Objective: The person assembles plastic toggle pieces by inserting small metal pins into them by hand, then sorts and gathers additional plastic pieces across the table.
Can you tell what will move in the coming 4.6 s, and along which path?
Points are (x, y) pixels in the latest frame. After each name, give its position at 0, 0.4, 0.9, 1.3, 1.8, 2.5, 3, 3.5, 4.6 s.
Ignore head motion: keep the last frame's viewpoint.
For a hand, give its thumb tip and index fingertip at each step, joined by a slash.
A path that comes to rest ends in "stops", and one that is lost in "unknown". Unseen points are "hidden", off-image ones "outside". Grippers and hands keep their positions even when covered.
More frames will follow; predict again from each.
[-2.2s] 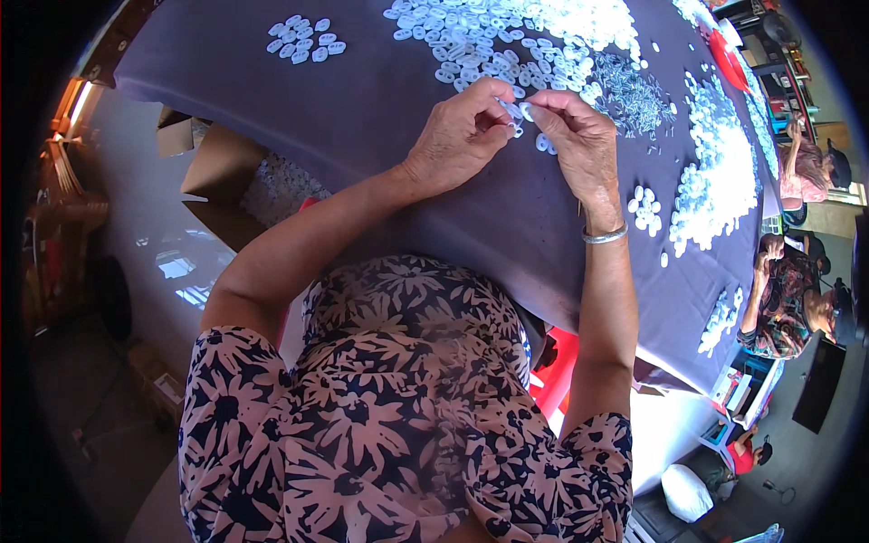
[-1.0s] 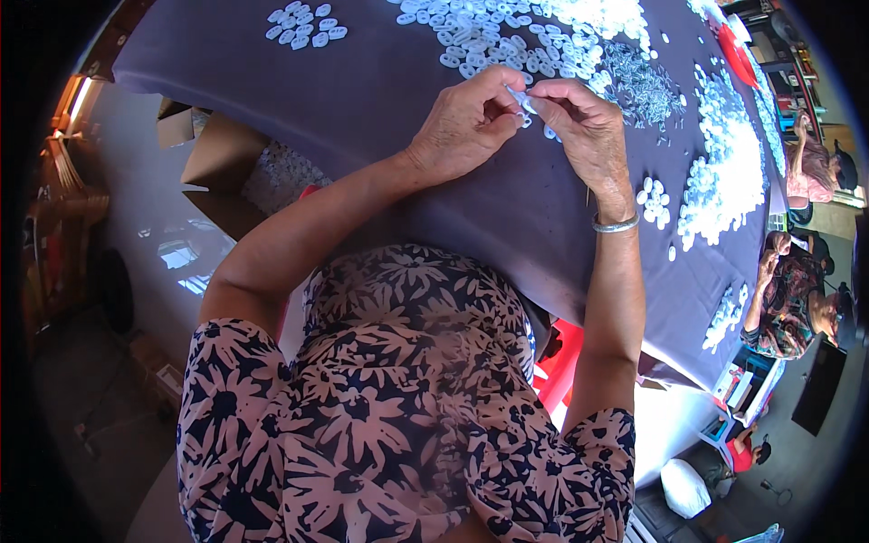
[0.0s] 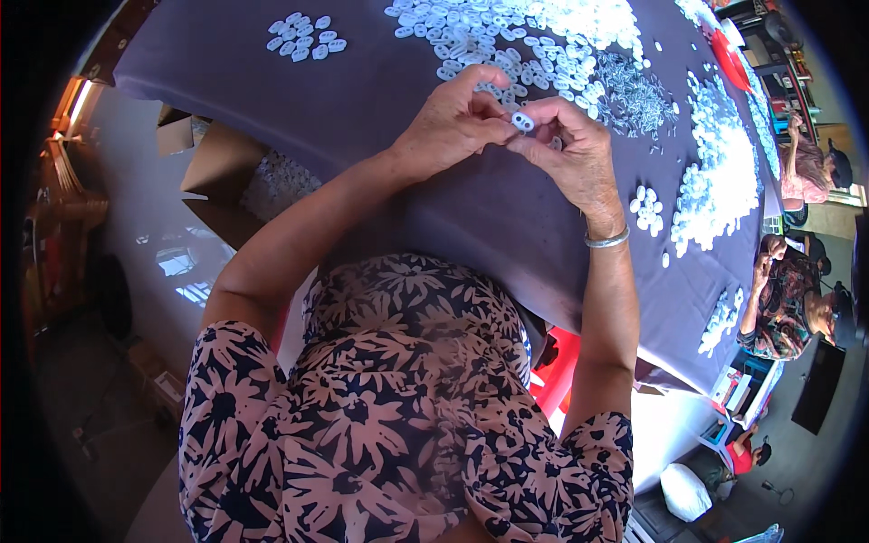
white oval plastic toggle base: (521, 124) (524, 127) (515, 138) (496, 117) (470, 90) (346, 44) stops
white oval plastic toggle cap: (523, 121) (525, 124) (516, 135) (497, 115) (470, 90) (346, 44) stops
white oval plastic toggle base: hidden hidden hidden hidden hidden hidden hidden (504, 87) (526, 125)
left hand: (511, 126)/(512, 90) (513, 119)/(518, 97) (510, 128)/(519, 99) (509, 136)/(532, 100) (468, 84)/(475, 69) (346, 26)/(348, 11) (516, 92)/(518, 96) (507, 74)/(494, 123) (519, 130)/(532, 96)
right hand: (516, 141)/(521, 120) (513, 139)/(523, 115) (499, 145)/(516, 116) (492, 155)/(515, 146) (555, 103)/(566, 111) (541, 123)/(548, 113) (535, 118)/(539, 109) (537, 121)/(544, 115) (540, 131)/(542, 102)

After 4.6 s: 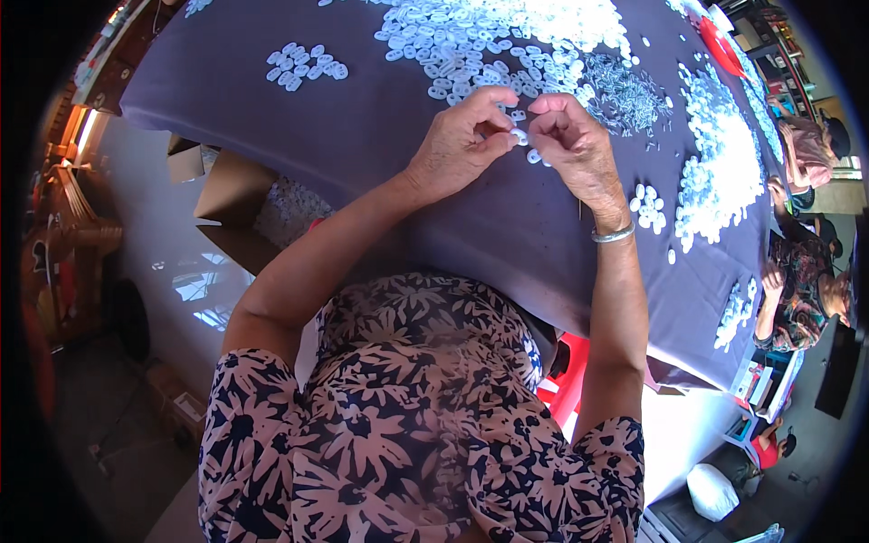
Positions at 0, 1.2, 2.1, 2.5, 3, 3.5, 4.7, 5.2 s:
translucent oval plastic toggle piece: (557, 147) (557, 147) (557, 147) (557, 147) (557, 147) (556, 144) (583, 165) (572, 132)
bunch of small metal pins: hidden (604, 115) (588, 156) stops
left hand: (512, 141)/(522, 106) (509, 137)/(510, 110) (510, 137)/(512, 110) (515, 143)/(519, 132) (514, 143)/(521, 137) (511, 130)/(519, 123) (509, 133)/(521, 105) (510, 134)/(520, 101)
right hand: (533, 141)/(532, 111) (596, 117)/(596, 109) (602, 124)/(600, 120) (593, 130)/(589, 125) (590, 128)/(594, 123) (560, 149)/(564, 139) (584, 160)/(587, 153) (570, 133)/(573, 134)

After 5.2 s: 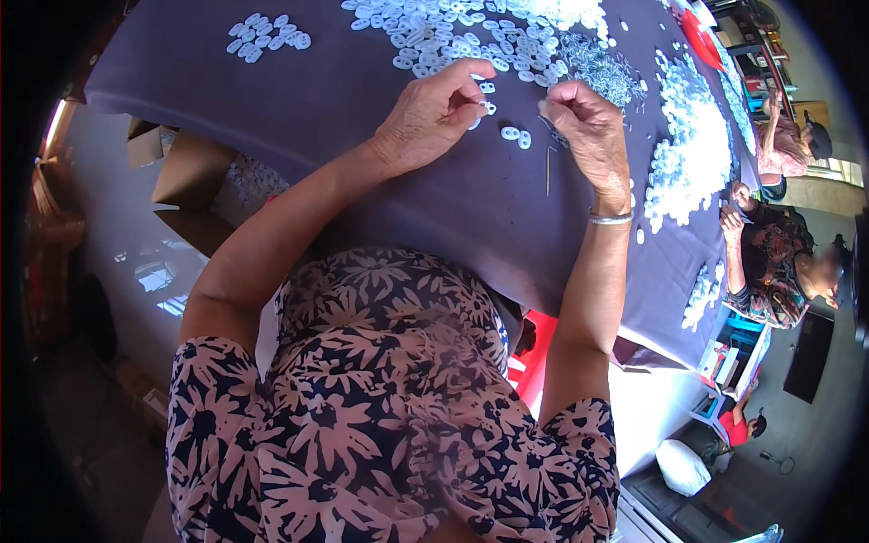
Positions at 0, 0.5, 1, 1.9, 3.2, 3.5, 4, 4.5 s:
white oval plastic toggle base: (475, 121) (493, 113) (494, 115) (491, 114) (474, 121) stops
translucent oval plastic toggle piece: (545, 107) (504, 100) (505, 102) (488, 104) hidden hidden hidden hidden
right hand: (542, 109)/(545, 109) (504, 97)/(500, 91) (502, 98)/(503, 99) (489, 97)/(494, 101) (579, 108)/(575, 95) (580, 103)/(574, 88) (573, 103)/(573, 99) (571, 98)/(572, 92)

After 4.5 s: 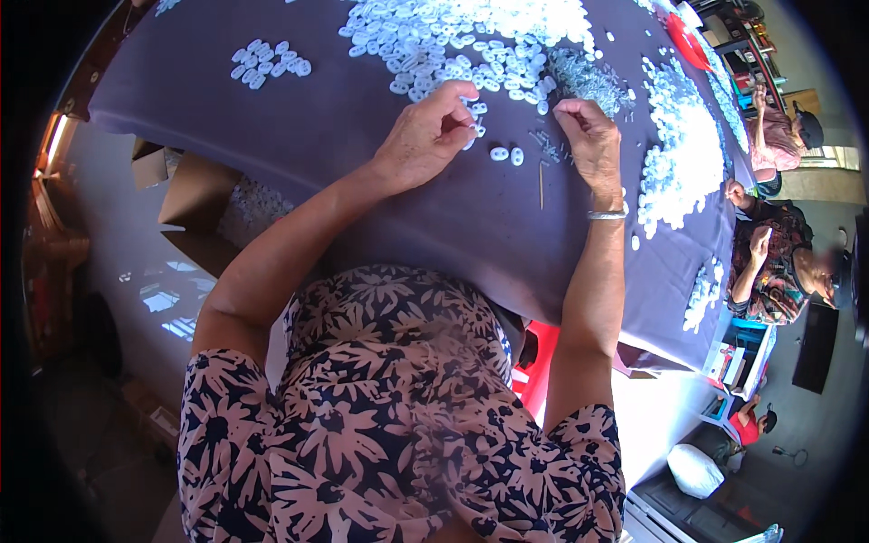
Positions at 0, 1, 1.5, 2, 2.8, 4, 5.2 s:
white oval plastic toggle cap: (498, 153) (496, 155) (498, 154) (497, 126) (500, 125) (476, 119) (478, 130)
right hand: (559, 113)/(559, 107) (503, 154)/(504, 135) (499, 159)/(502, 147) (502, 127)/(508, 115) (504, 125)/(510, 122) (487, 123)/(483, 114) (470, 144)/(476, 112)

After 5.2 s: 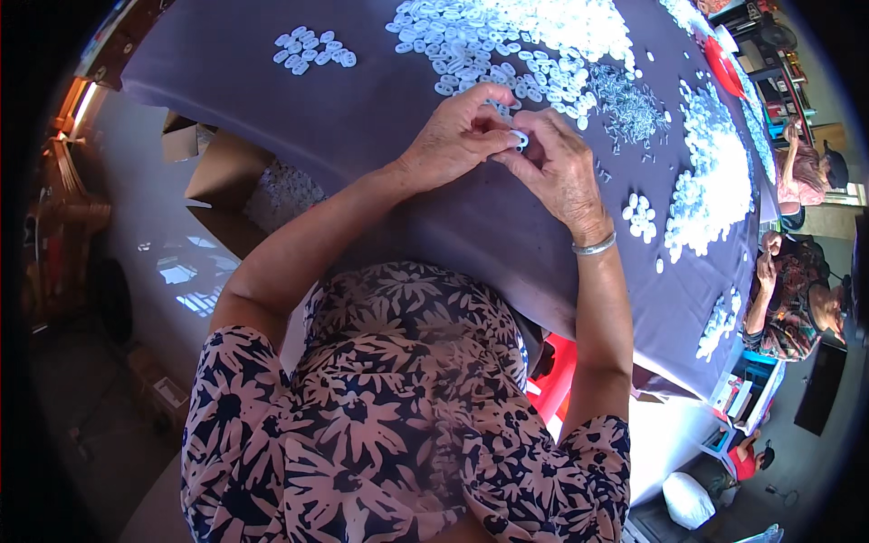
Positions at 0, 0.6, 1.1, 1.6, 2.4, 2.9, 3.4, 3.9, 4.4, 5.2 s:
white oval plastic toggle base: (519, 140) hidden hidden (417, 79) (361, 61) stops
white oval plastic toggle cap: (520, 138) hidden hidden (417, 79) (361, 60) stops
white oval plastic toggle base: hidden hidden hidden hidden (499, 97) (495, 121) (496, 123) (507, 119) (517, 133) (513, 141)
white oval plastic toggle cap: hidden hidden hidden hidden (523, 124) (532, 146) stops
left hand: (515, 134)/(517, 106) (504, 150)/(528, 126) (497, 150)/(531, 126) (414, 71)/(418, 67) (500, 114)/(507, 99) (487, 126)/(504, 116) (488, 118)/(502, 116) (505, 130)/(513, 91) (512, 129)/(518, 100) (512, 141)/(517, 105)
right hand: (509, 151)/(519, 120) (495, 166)/(513, 160) (486, 162)/(504, 160) (579, 112)/(587, 123) (526, 133)/(524, 113) (540, 142)/(536, 130) (537, 120)/(539, 107) (525, 125)/(528, 121) (525, 133)/(527, 129) (518, 136)/(532, 142)

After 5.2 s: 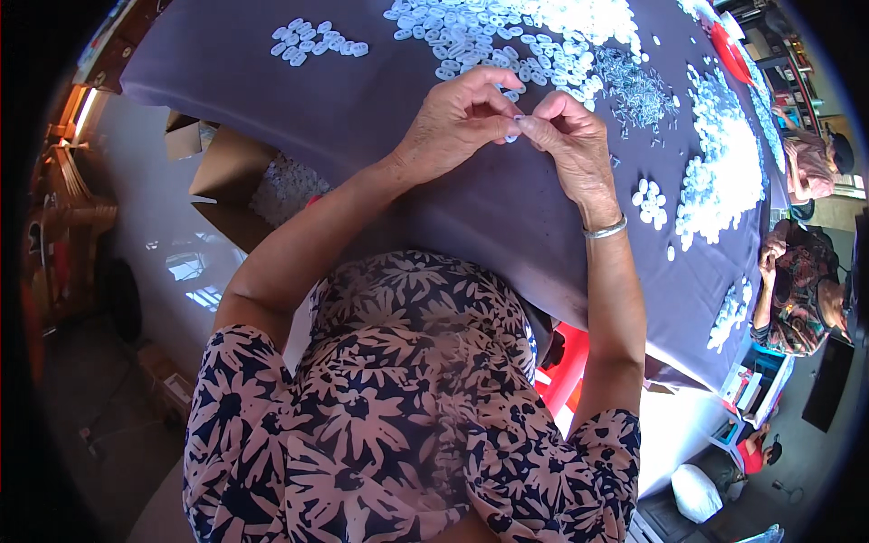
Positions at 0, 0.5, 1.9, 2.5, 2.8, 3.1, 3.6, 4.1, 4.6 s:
left hand: (516, 124)/(521, 88) (503, 121)/(511, 84) (514, 129)/(516, 93) (515, 130)/(518, 96) (514, 130)/(518, 91) (513, 130)/(516, 88) (508, 122)/(501, 113) (510, 124)/(507, 99) (508, 126)/(508, 96)
right hand: (522, 120)/(537, 126) (606, 105)/(606, 103) (600, 121)/(597, 119) (528, 113)/(523, 106) (526, 117)/(522, 111) (524, 120)/(524, 115) (516, 114)/(524, 117) (576, 93)/(570, 97) (552, 127)/(549, 111)

